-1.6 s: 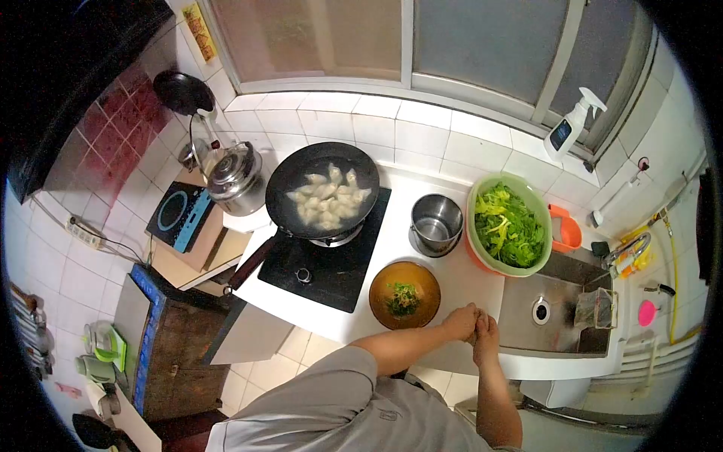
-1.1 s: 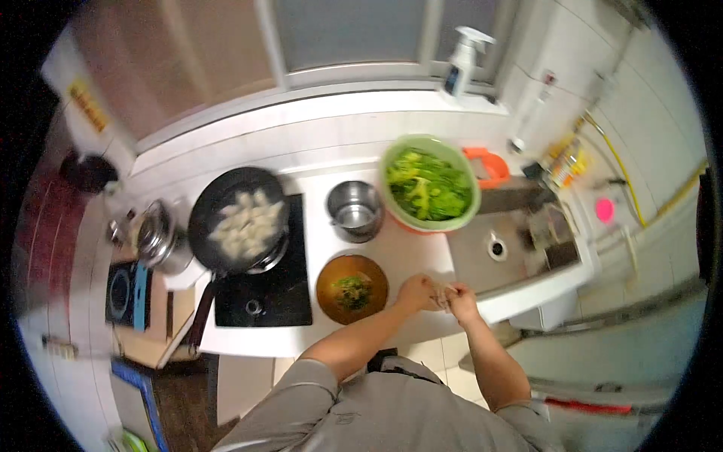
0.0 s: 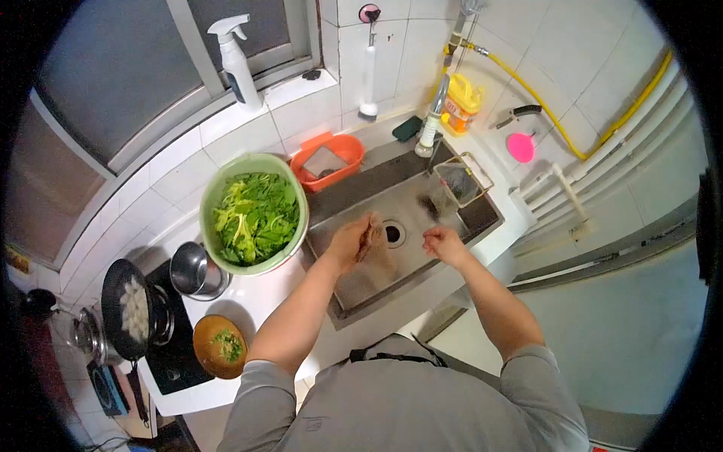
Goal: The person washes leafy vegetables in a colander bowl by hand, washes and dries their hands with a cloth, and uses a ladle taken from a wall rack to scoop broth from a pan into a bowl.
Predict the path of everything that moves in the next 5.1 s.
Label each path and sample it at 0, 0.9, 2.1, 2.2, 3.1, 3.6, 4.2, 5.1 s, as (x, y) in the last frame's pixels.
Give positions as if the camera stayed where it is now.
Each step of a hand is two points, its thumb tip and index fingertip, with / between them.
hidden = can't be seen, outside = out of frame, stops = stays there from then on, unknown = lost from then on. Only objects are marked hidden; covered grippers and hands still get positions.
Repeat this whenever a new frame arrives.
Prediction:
pink dishcloth: (377, 249) (408, 180) (416, 203) (416, 205) (415, 203) (404, 198) (414, 197) (422, 193)
left hand: (368, 220)/(379, 225) (403, 166)/(408, 163) (411, 185)/(419, 191) (410, 181)/(417, 188) (408, 188)/(416, 193) (388, 190)/(401, 196) (406, 184)/(415, 189) (420, 180)/(422, 186)
right hand: (427, 239)/(423, 238) (432, 141)/(433, 140) (414, 188)/(415, 187) (415, 193)/(416, 190) (413, 186)/(413, 189) (407, 190)/(406, 197) (413, 184)/(412, 187) (423, 177)/(422, 173)

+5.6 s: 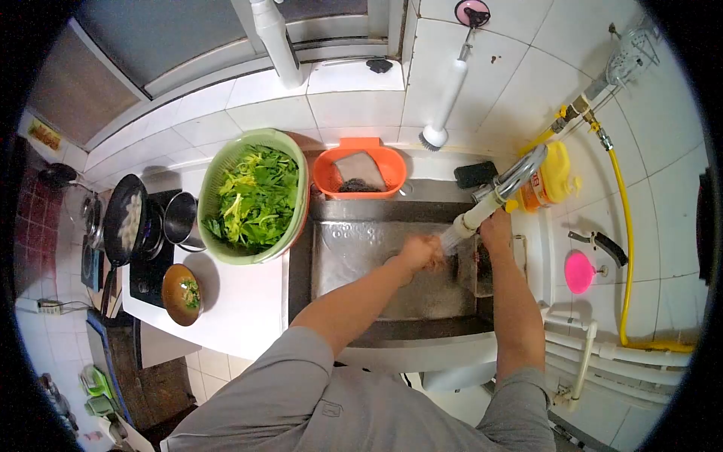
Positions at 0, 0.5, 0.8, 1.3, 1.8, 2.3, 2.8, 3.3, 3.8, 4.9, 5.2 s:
pink dishcloth: (435, 255) (435, 260) (426, 257) (425, 291) (413, 277) (384, 278) hidden hidden hidden (273, 300) (234, 315)
left hand: (439, 240)/(439, 253) (438, 242)/(440, 246) (425, 230)/(431, 230) (421, 294)/(441, 271) (407, 276)/(403, 272) (382, 285)/(390, 275) (363, 292)/(365, 287) (326, 304)/(332, 294) (326, 298)/(333, 293) (263, 286)/(269, 276) (223, 329)/(226, 322)
right hand: (483, 211)/(488, 206) (494, 205)/(496, 209) (437, 242)/(420, 239) (423, 287)/(426, 284) (402, 287)/(405, 281) (377, 287)/(379, 271) (356, 312)/(361, 313) (339, 302)/(342, 295) (324, 293)/(321, 280) (273, 306)/(279, 306) (252, 303)/(250, 297)

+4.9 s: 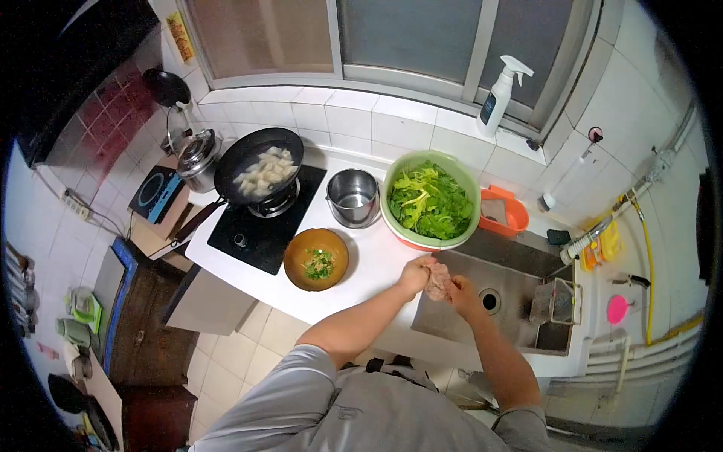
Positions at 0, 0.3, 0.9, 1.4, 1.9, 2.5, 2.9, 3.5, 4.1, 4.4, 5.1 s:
pink dishcloth: (437, 281) (410, 281) (395, 298) (390, 308) (388, 278) (385, 278) (387, 286) (391, 292) (390, 294) (390, 274) (375, 293)
left hand: (429, 269)/(435, 263) (407, 289)/(407, 285) (389, 241)/(404, 253) (394, 268)/(418, 266) (384, 255)/(411, 253) (393, 260)/(398, 262) (401, 276)/(408, 281) (385, 283)/(378, 267) (381, 307)/(381, 275) (379, 300)/(380, 277) (369, 316)/(372, 293)
right hand: (444, 284)/(443, 287) (440, 273)/(433, 269) (394, 284)/(391, 287) (399, 252)/(392, 250) (417, 279)/(416, 273) (384, 295)/(387, 282) (375, 297)/(376, 290) (417, 309)/(422, 301) (381, 321)/(387, 300) (383, 302)/(388, 279) (375, 322)/(380, 297)

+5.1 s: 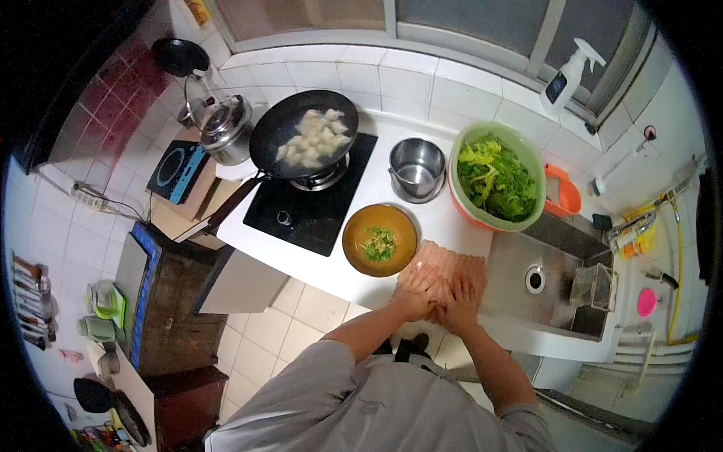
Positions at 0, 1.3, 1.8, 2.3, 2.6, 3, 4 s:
left hand: (434, 300)/(438, 276) (405, 315)/(410, 307) (275, 371)/(276, 368) (261, 415)/(263, 415) (215, 417)/(219, 416) (111, 380)/(112, 379) (39, 330)/(41, 331)
right hand: (440, 307)/(448, 281) (423, 310)/(424, 298) (303, 358)/(300, 349) (214, 397)/(215, 393) (180, 383)/(181, 381) (102, 352)/(102, 350) unknown

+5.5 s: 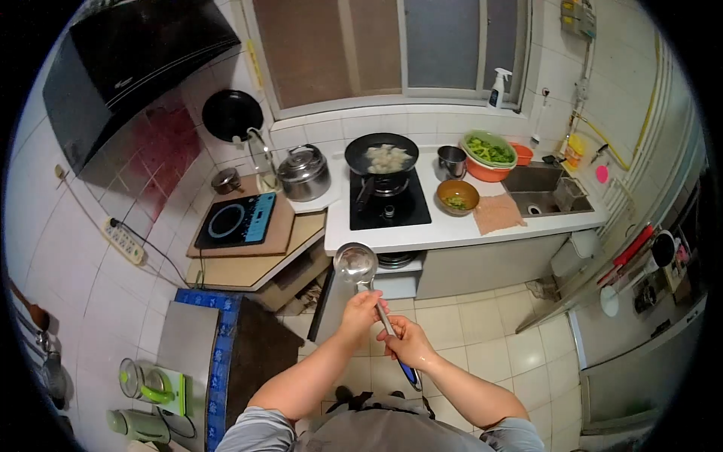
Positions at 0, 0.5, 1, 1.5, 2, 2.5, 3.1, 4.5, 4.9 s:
steel ladle with dark handle: (375, 303) (438, 258) (431, 222) (447, 204) (469, 160) (463, 163) (459, 153) (399, 155) (388, 151)
left hand: (375, 293)/(381, 294) (436, 245)/(443, 248) (417, 202)/(421, 210) (429, 206)/(432, 210) (437, 211)/(431, 213) (449, 169)/(444, 158) (446, 175)/(439, 165) (372, 191)/(362, 188) (372, 191)/(362, 188)
right hand: (386, 337)/(383, 321) (440, 294)/(435, 280) (438, 247)/(439, 239) (461, 224)/(456, 216) (477, 173)/(472, 164) (469, 173)/(465, 167) (465, 168)/(462, 158) (417, 162)/(416, 161) (403, 158)/(404, 157)

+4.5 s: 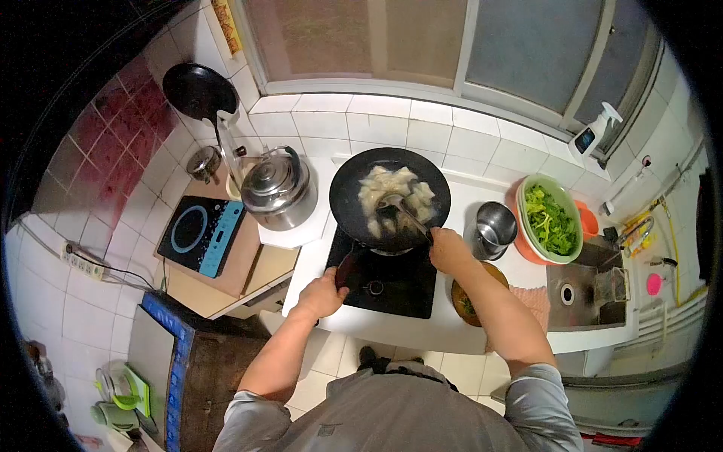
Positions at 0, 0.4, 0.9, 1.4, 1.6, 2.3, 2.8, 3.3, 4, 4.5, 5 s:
steel ladle with dark handle: (413, 220) (396, 211) (424, 196) (408, 218) (407, 228) (421, 216) (478, 225) (520, 255) (503, 241) (508, 244) (510, 247)
left hand: (345, 291)/(334, 274) (344, 290)/(333, 273) (344, 289)/(334, 274) (345, 289)/(333, 275) (345, 288)/(333, 275) (346, 290)/(335, 266) (345, 291)/(335, 272) (351, 296)/(338, 267) (348, 307)/(332, 279) (379, 299)/(376, 274) (412, 358)/(413, 343)
right hand: (438, 248)/(438, 242) (416, 237)/(419, 231) (434, 218)/(441, 210) (422, 246)/(426, 247) (425, 257)/(427, 253) (448, 272)/(452, 251) (501, 276)/(494, 274) (539, 294)/(540, 280) (519, 264)/(521, 262) (529, 264)/(534, 254) (508, 364)/(513, 358)

